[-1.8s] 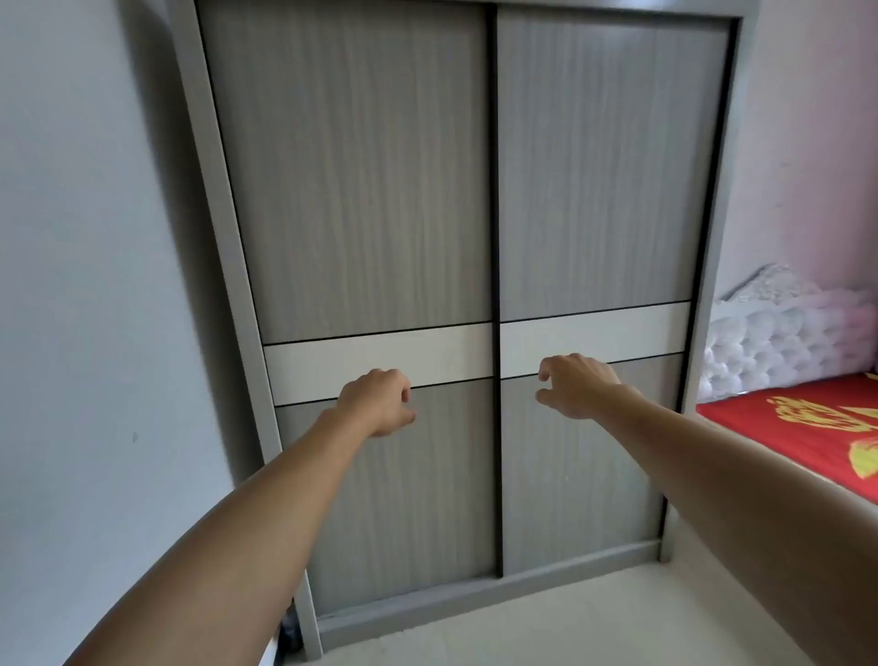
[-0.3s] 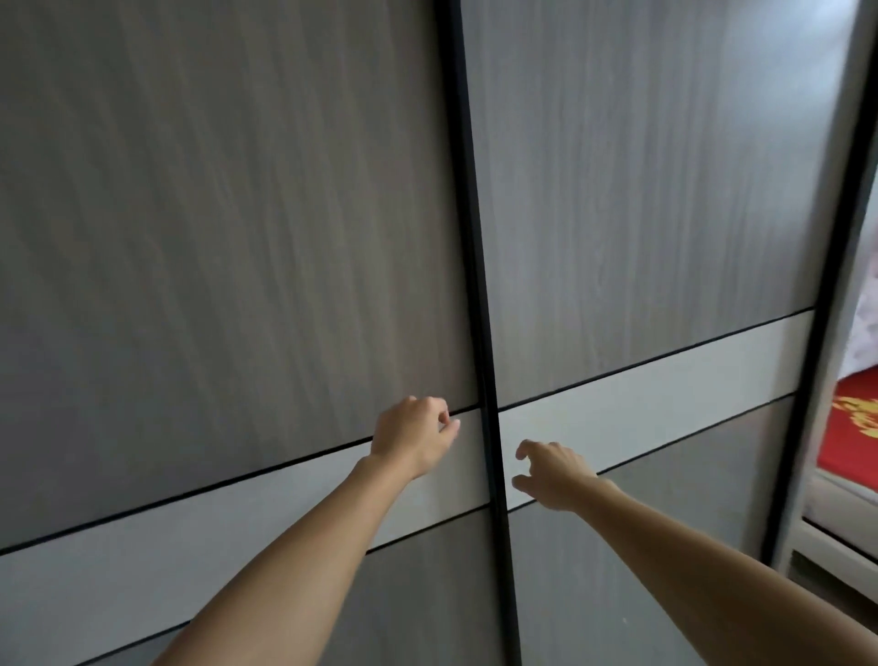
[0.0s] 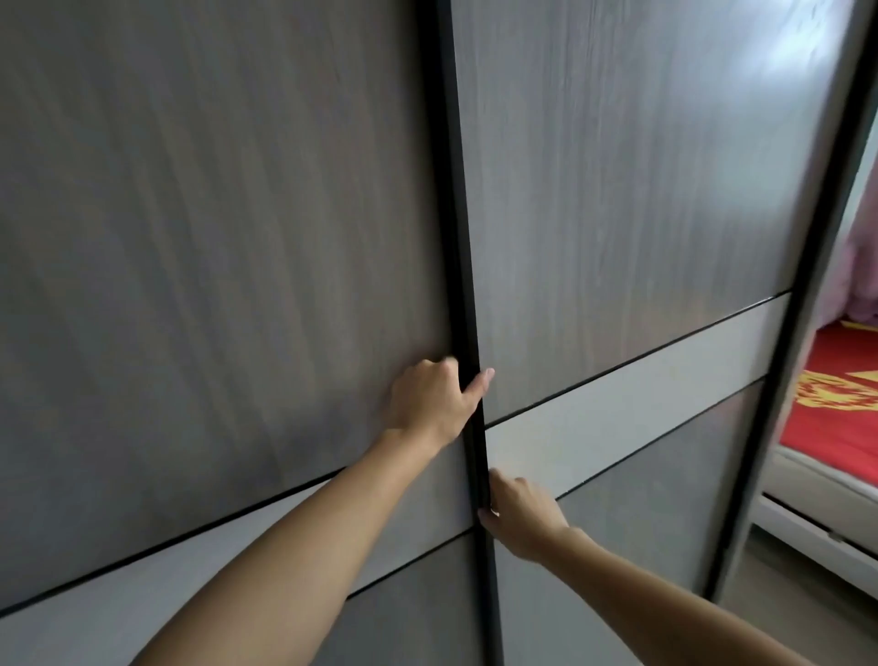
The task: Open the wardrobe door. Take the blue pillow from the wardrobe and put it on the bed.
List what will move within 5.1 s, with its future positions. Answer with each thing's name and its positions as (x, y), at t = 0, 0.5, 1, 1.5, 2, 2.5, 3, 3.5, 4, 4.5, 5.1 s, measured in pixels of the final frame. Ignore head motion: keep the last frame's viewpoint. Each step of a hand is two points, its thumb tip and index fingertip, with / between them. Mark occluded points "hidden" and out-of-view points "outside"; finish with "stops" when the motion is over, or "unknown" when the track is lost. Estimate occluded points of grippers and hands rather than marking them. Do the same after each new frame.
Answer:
gray sliding wardrobe door with white stripe: (638, 323) (615, 337) (492, 370) (401, 377) (318, 398) (307, 400) (271, 427) (271, 427) (271, 427) hidden hidden
left hand: (485, 367)/(444, 392) (444, 383)/(405, 413) (267, 449)/(225, 513) outside outside outside outside (594, 659)/(572, 651) (672, 601)/(656, 601) (642, 611)/(633, 613) (605, 619)/(587, 582)
right hand: (486, 510)/(494, 497) (455, 523)/(463, 516) (346, 612)/(339, 573) (223, 632)/(217, 592) outside outside outside/(322, 624) (713, 630)/(705, 611) (776, 588)/(768, 574) (707, 586)/(700, 574) (647, 581)/(633, 563)

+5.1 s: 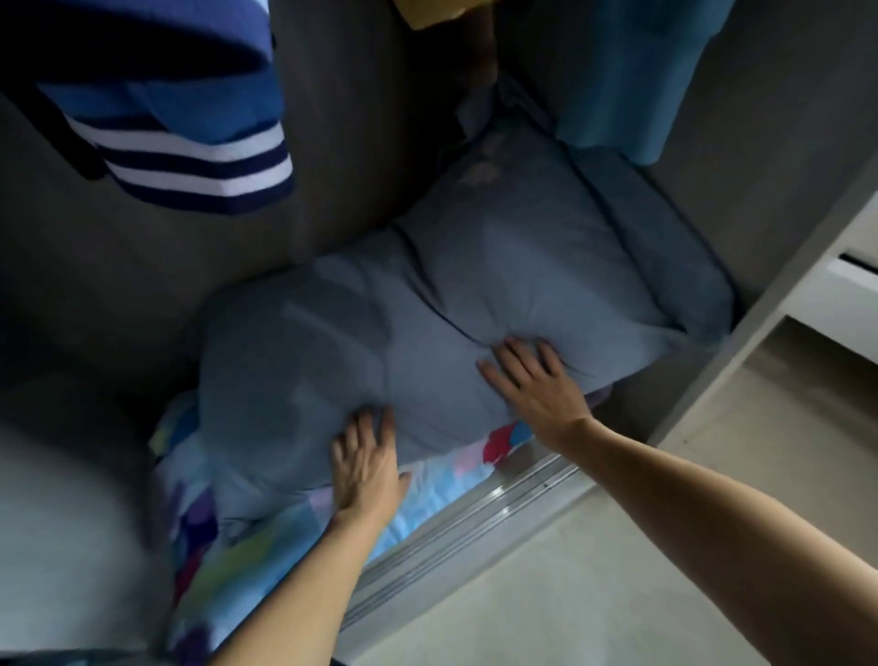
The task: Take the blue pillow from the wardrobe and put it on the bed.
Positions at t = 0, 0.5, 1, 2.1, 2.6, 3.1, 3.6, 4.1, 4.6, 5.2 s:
blue pillow: (446, 330) (437, 326) (380, 409) hidden hidden hidden outside outside outside outside
left hand: (410, 471)/(383, 405) (356, 467)/(345, 431) (248, 513)/(255, 462) unknown
right hand: (515, 399)/(494, 366) (486, 398)/(483, 370) (492, 354)/(477, 320) unknown

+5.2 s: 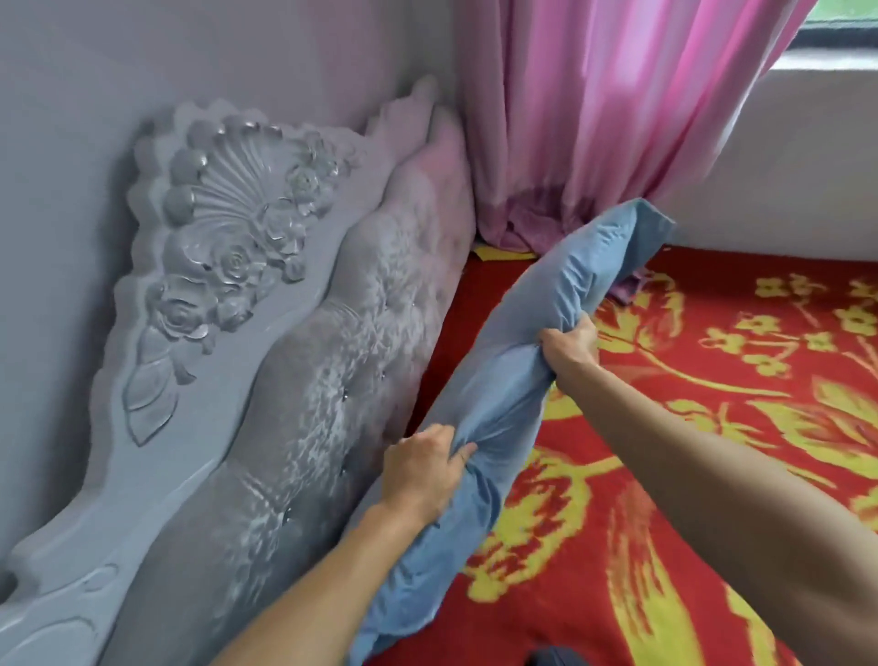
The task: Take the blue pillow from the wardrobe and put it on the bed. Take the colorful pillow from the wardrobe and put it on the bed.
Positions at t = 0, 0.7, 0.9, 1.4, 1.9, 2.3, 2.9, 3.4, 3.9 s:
blue pillow: (494, 405) (519, 411) (515, 413) (521, 363) (522, 328) (525, 326) stops
left hand: (474, 439)/(450, 448) (478, 443)/(451, 411) (475, 428)/(428, 405) (478, 323)/(458, 315) (499, 344)/(488, 324) (497, 367)/(493, 345) (442, 544)/(432, 530) outside outside
right hand: (545, 335)/(553, 321) (569, 407)/(592, 398) (570, 407)/(596, 400) (573, 337)/(604, 327) (535, 340)/(549, 321) (548, 373)/(558, 353) (540, 531)/(547, 526) outside outside

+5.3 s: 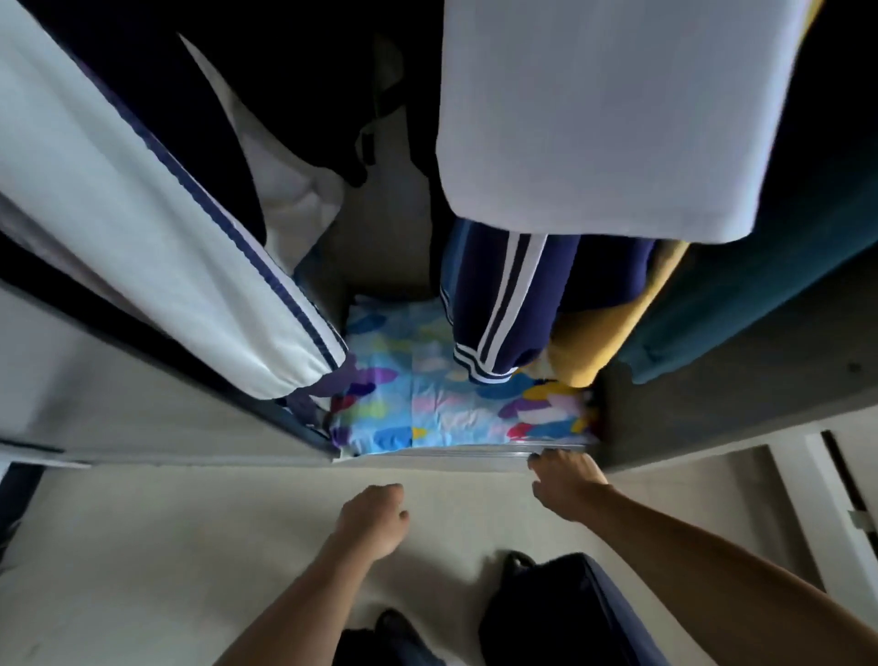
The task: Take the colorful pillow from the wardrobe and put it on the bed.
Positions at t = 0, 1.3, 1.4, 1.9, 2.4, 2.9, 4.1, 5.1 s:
colorful patterned pillow: (460, 395) (454, 404) (457, 415) (520, 576) outside outside outside outside
left hand: (403, 510)/(397, 503) (393, 429)/(399, 419) (387, 437)/(393, 428) (387, 539)/(412, 503) (765, 627)/(780, 598) outside outside outside
right hand: (539, 480)/(536, 467) (504, 405)/(503, 387) (509, 413)/(510, 397) (595, 577)/(585, 530) outside outside outside outside

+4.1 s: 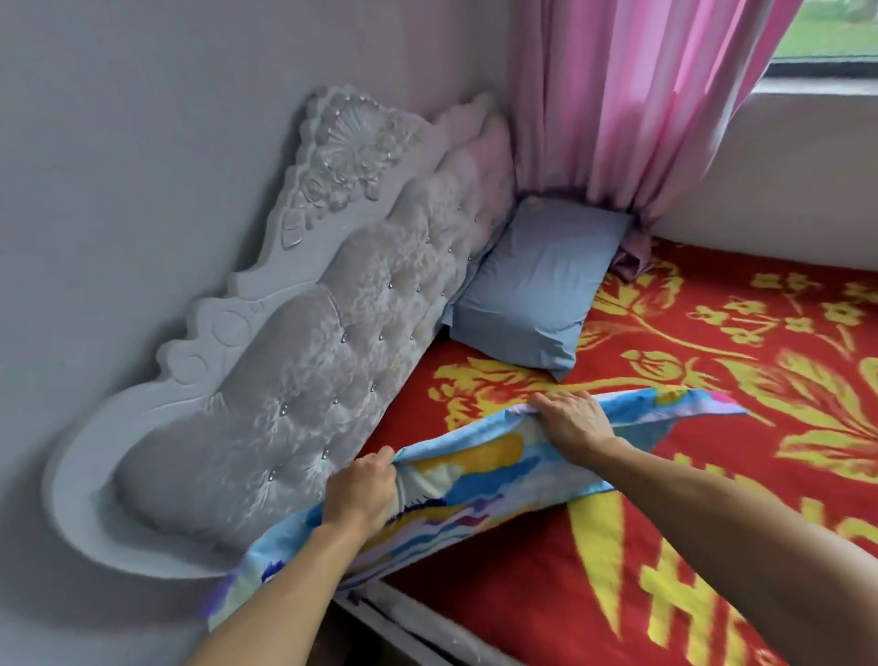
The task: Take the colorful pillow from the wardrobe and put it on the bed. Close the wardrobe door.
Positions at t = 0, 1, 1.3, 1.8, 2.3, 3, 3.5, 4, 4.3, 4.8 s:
colorful patterned pillow: (466, 488) (490, 498) (495, 506) (495, 495) (451, 433) (450, 442) (460, 450) stops
left hand: (386, 459)/(388, 461) (449, 478)/(449, 464) (458, 484)/(454, 440) (466, 460)/(456, 449) (412, 414)/(392, 407) (390, 477)/(398, 448) (372, 534)/(368, 525) outside outside unknown
right hand: (535, 409)/(532, 408) (590, 533)/(585, 535) (542, 537)/(578, 539) (546, 528)/(597, 541) (502, 427)/(535, 412) (476, 477)/(490, 451) (476, 521)/(481, 513) (427, 642)/(426, 634) outside unknown

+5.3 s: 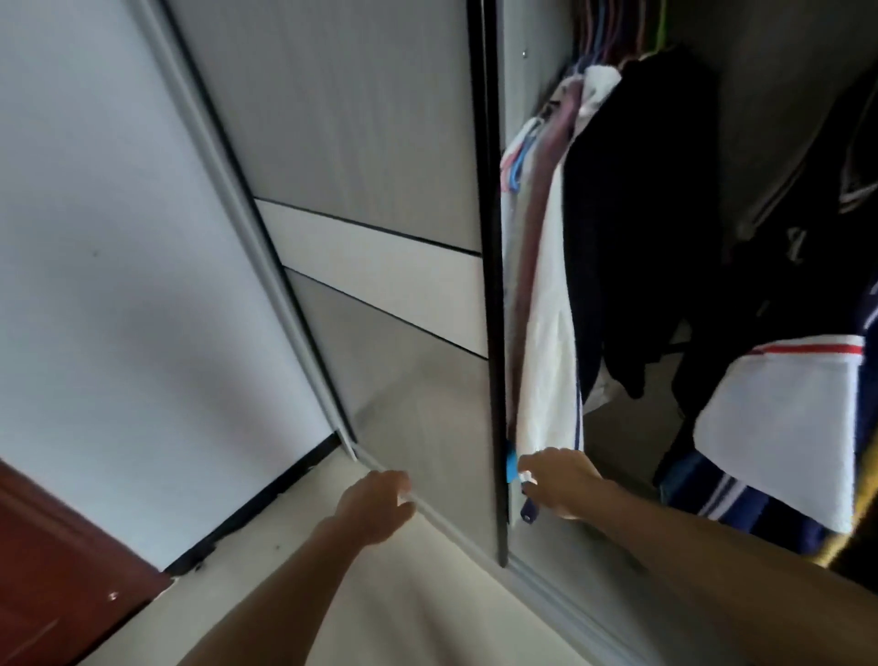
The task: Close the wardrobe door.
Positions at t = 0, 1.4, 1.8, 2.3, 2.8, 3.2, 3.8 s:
gray sliding wardrobe door with white stripe: (377, 227) (363, 171) (401, 183) (485, 204) (653, 236) (787, 257) (875, 266)
left hand: (413, 501)/(407, 485) (384, 243)/(379, 195) (401, 262)/(416, 218) (474, 280)/(508, 254) (636, 316)/(693, 290) (780, 359)/(849, 341) (852, 384)/outside
right hand: (526, 479)/(522, 473) (458, 248)/(452, 204) (510, 262)/(510, 214) (649, 302)/(682, 249) outside outside outside

